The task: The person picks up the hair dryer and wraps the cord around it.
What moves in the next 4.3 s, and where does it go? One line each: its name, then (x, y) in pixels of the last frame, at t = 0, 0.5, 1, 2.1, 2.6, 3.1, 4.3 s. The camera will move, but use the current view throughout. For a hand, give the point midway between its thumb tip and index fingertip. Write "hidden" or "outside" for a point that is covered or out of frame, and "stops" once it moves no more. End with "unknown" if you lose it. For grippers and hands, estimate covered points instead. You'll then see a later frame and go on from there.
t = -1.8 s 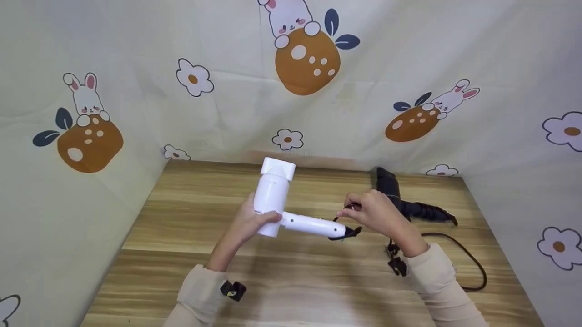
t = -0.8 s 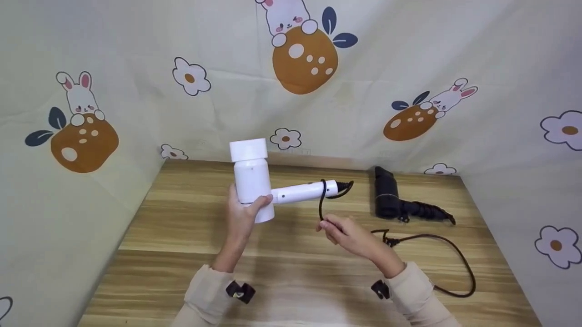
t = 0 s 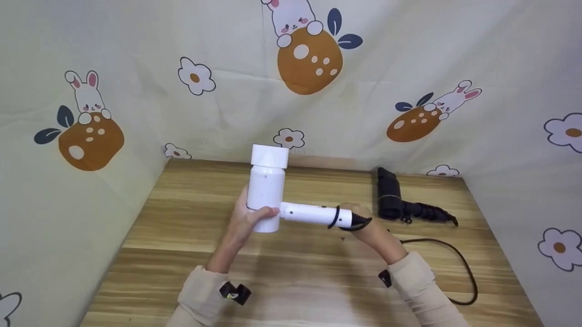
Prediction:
right hand: (326, 222) (332, 216) (329, 216) (314, 218) (327, 197) (320, 208) (322, 221)

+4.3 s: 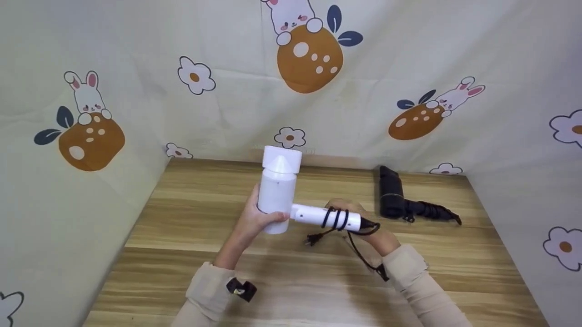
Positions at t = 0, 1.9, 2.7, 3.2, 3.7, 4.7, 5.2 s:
white hair dryer with black cord: (281, 199) (283, 200) (287, 199) (277, 192) (284, 199) (272, 189) (275, 189)
left hand: (276, 201) (280, 202) (283, 200) (274, 194) (278, 200) (268, 191) (270, 192)

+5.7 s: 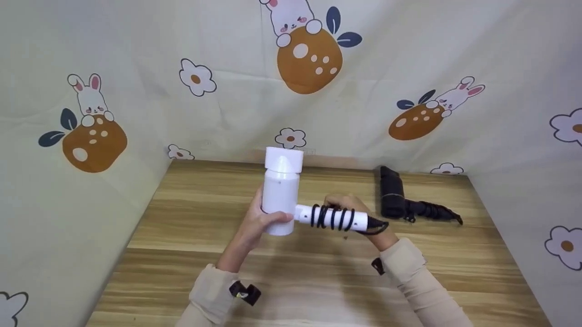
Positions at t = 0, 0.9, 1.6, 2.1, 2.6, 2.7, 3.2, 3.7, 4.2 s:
white hair dryer with black cord: (285, 200) (293, 200) (282, 196) (287, 208) (293, 212) (295, 212) (292, 198) (284, 196) (289, 198)
left hand: (278, 200) (289, 204) (278, 199) (283, 209) (289, 215) (292, 216) (287, 201) stops

